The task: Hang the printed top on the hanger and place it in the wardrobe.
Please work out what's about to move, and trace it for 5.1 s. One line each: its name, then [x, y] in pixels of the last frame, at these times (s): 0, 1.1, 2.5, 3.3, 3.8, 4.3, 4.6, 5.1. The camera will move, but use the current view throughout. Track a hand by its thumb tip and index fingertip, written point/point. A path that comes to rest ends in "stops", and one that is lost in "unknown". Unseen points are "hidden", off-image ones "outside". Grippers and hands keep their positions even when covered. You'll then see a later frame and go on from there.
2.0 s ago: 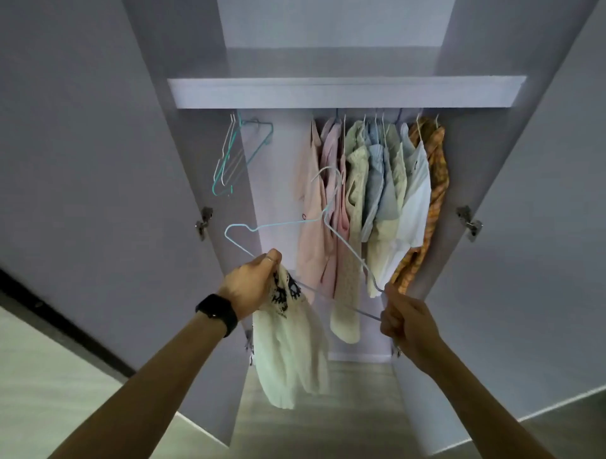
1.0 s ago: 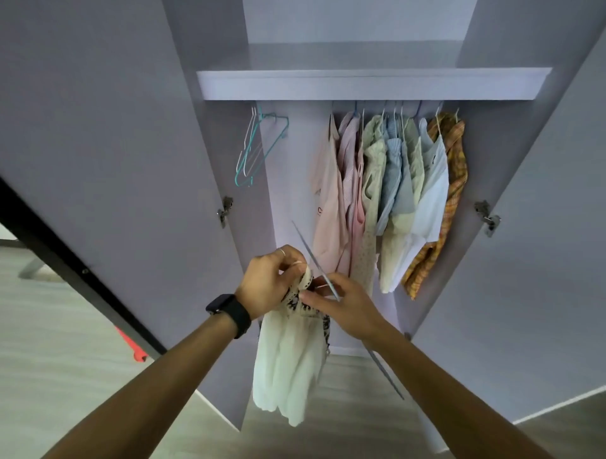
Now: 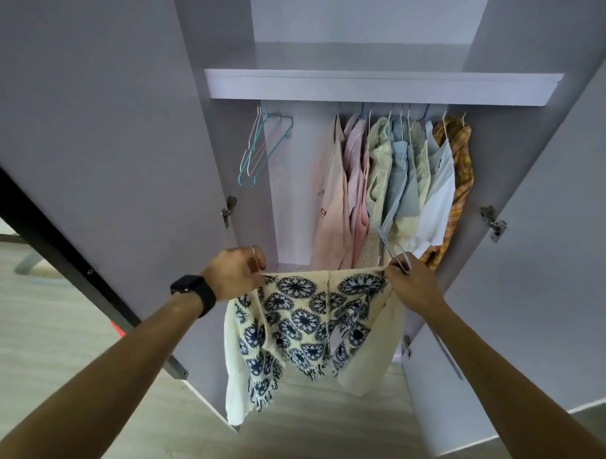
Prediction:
cream top with navy floral print: [303, 322] [292, 314] [319, 282] [285, 284] [285, 288] [333, 273] [354, 290] [335, 279]
light blue wire hanger: [409, 274] [376, 319] [338, 188] [332, 182] [299, 197] [318, 203] [352, 222] [344, 223]
left hand: [261, 276]/[262, 269] [318, 243]/[317, 243] [310, 183]/[313, 186] [297, 170]/[301, 174] [264, 186]/[266, 191] [280, 186]/[282, 191] [319, 206]/[319, 210] [317, 206]/[312, 206]
right hand: [389, 270]/[395, 276] [380, 305]/[378, 322] [343, 239]/[341, 244] [310, 240]/[311, 230] [353, 250]/[353, 247] [414, 238]/[411, 240] [403, 198]/[410, 219] [407, 184]/[417, 209]

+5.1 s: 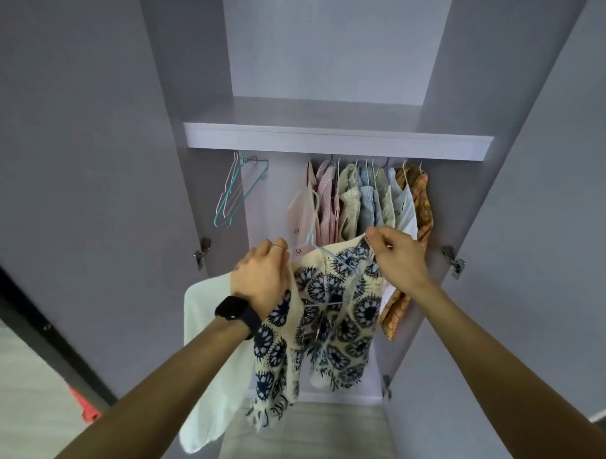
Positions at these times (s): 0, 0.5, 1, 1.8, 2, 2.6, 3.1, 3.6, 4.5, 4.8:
cream top with navy floral print: [305, 322] [297, 304] [275, 315] [283, 306] [282, 306] [274, 328] [269, 316] [277, 308] [276, 319] [273, 328]
light blue wire hanger: [312, 265] [304, 240] [273, 243] [294, 246] [291, 244] [280, 258] [261, 247] [270, 239] [274, 253] [265, 262]
left hand: [286, 250]/[281, 249] [271, 225]/[272, 229] [238, 229]/[241, 233] [259, 234]/[260, 235] [249, 236]/[252, 236] [279, 240]/[274, 247] [263, 232]/[260, 247] [272, 219]/[267, 233] [275, 233]/[275, 237] [268, 240]/[264, 244]
right hand: [369, 228]/[378, 251] [342, 251]/[347, 232] [325, 258]/[320, 252] [323, 251]/[321, 254] [328, 246]/[325, 249] [325, 254]/[318, 248] [322, 253]/[325, 245] [307, 246]/[331, 244] [321, 255]/[326, 261] [316, 263]/[323, 275]

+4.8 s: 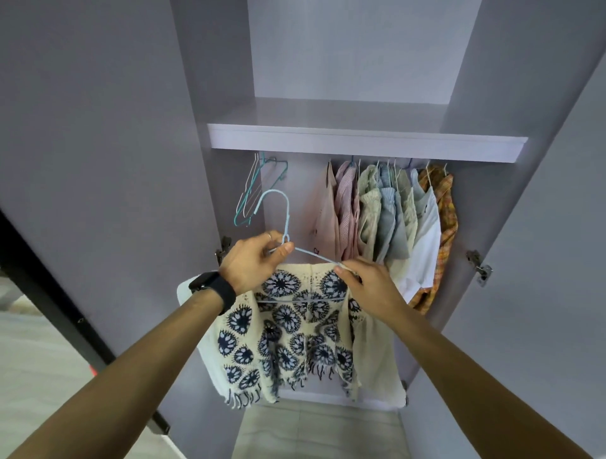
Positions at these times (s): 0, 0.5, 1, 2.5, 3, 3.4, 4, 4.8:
cream top with navy floral print: [294, 331] [292, 342] [295, 330] [312, 325] [301, 280] [288, 254] [301, 230] [304, 228]
light blue wire hanger: [287, 265] [292, 274] [290, 269] [309, 264] [302, 229] [299, 202] [317, 174] [325, 173]
left hand: [291, 243]/[286, 247] [302, 253]/[301, 259] [300, 245]/[301, 253] [303, 256]/[301, 245] [264, 226]/[266, 208] [263, 159]/[264, 127] [267, 145]/[265, 120] [265, 145]/[263, 120]
right hand: [337, 267]/[344, 280] [324, 279]/[322, 271] [350, 283]/[354, 297] [344, 285]/[349, 289] [321, 255]/[323, 262] [304, 224]/[303, 227] [314, 195]/[319, 195] [324, 192]/[327, 190]

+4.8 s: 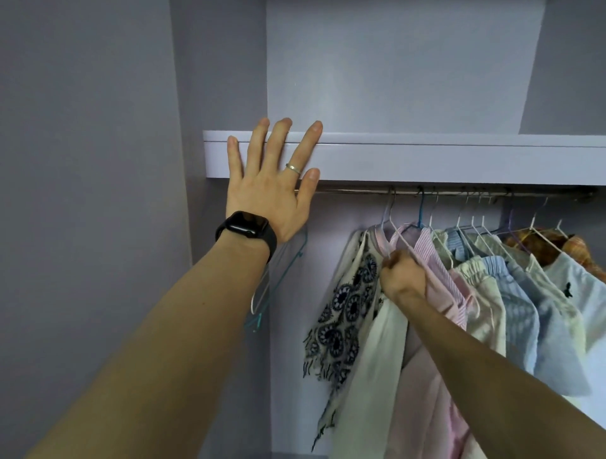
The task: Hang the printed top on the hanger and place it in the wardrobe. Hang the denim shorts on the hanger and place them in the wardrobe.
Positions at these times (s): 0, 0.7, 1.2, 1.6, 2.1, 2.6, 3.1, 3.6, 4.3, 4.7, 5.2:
cream top with navy floral print: [362, 331] [425, 294] hidden hidden hidden hidden hidden hidden hidden hidden hidden
left hand: [309, 167]/[310, 120] [319, 172]/[305, 124] outside unknown
right hand: [387, 265]/[388, 262] [414, 257]/[413, 258] unknown

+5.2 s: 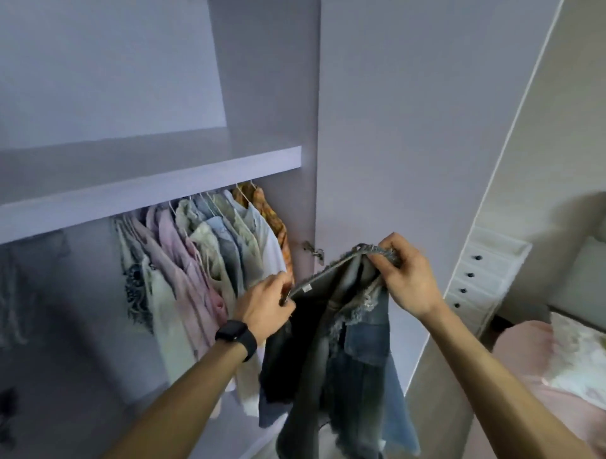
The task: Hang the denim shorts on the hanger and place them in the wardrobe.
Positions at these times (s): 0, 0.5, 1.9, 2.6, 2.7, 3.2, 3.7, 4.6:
frayed blue denim garment: [336, 350] [274, 318] [193, 384] [156, 446] [149, 442] [64, 440] outside [25, 455]
left hand: [289, 299]/[288, 288] [191, 270]/[183, 280] [137, 362]/[113, 368] [116, 363]/[87, 358] [100, 360]/[71, 357] outside outside outside
right hand: [371, 256]/[381, 262] [321, 250]/[315, 247] [204, 319]/[193, 313] [134, 353]/[129, 344] [132, 345]/[125, 335] [63, 318]/[56, 304] outside/[19, 295] outside/[8, 282]

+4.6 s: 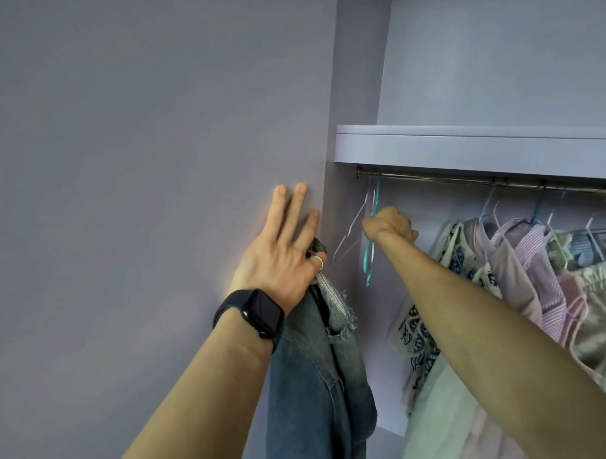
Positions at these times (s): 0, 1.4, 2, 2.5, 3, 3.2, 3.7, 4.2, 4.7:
frayed blue denim garment: [320, 364] outside outside outside outside outside outside hidden outside
teal plastic hanger: [376, 232] outside outside outside outside hidden hidden hidden outside
left hand: [321, 270]/[333, 246] [461, 387]/[445, 367] outside/[539, 426] outside [582, 438]/outside outside outside outside outside
right hand: [371, 220]/[377, 223] outside outside outside outside outside unknown

